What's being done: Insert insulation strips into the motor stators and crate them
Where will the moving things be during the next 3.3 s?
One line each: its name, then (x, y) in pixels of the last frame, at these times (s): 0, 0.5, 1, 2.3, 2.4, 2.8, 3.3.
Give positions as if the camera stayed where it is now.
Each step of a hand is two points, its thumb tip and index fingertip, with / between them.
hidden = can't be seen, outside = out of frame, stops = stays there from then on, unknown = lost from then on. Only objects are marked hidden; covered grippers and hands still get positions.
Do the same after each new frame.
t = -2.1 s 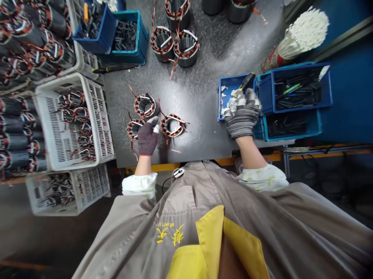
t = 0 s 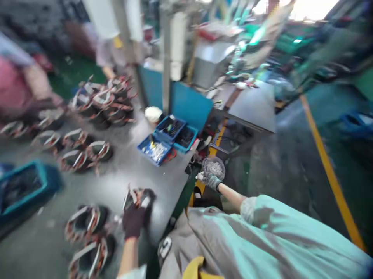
copper-wound motor stator: (85, 223) (85, 223) (85, 223) (85, 223) (85, 223) (85, 223) (64, 266)
copper-wound motor stator: (90, 258) (90, 258) (90, 258) (90, 258) (90, 258) (90, 258) outside

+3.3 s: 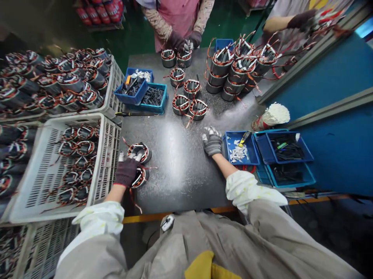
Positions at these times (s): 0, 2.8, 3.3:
copper-wound motor stator: (178, 77) (184, 132) (180, 142)
copper-wound motor stator: (168, 58) (195, 119) (191, 131)
copper-wound motor stator: (184, 58) (213, 130) (206, 144)
left hand: (136, 166)/(142, 156) (143, 167)/(150, 160) (143, 169)/(148, 158)
right hand: (204, 135)/(206, 129) (183, 129)/(192, 124) (183, 152)/(183, 149)

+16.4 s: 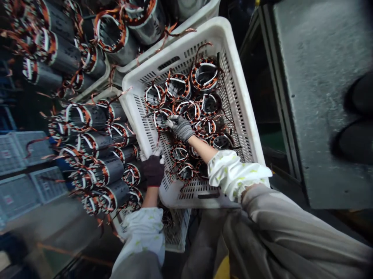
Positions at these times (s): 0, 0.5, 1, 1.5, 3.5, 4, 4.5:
copper-wound motor stator: outside outside outside outside (188, 171) (181, 136) (176, 136)
copper-wound motor stator: outside outside outside outside (274, 195) (213, 140) (230, 117)
green and black marker pen: hidden hidden hidden (301, 107) (344, 24) stops
left hand: (161, 158)/(161, 155) (161, 158)/(161, 154) (198, 154)/(190, 147) (300, 131)/(284, 134) (190, 174)/(190, 169) (189, 141)/(189, 135) (187, 140)/(182, 136)

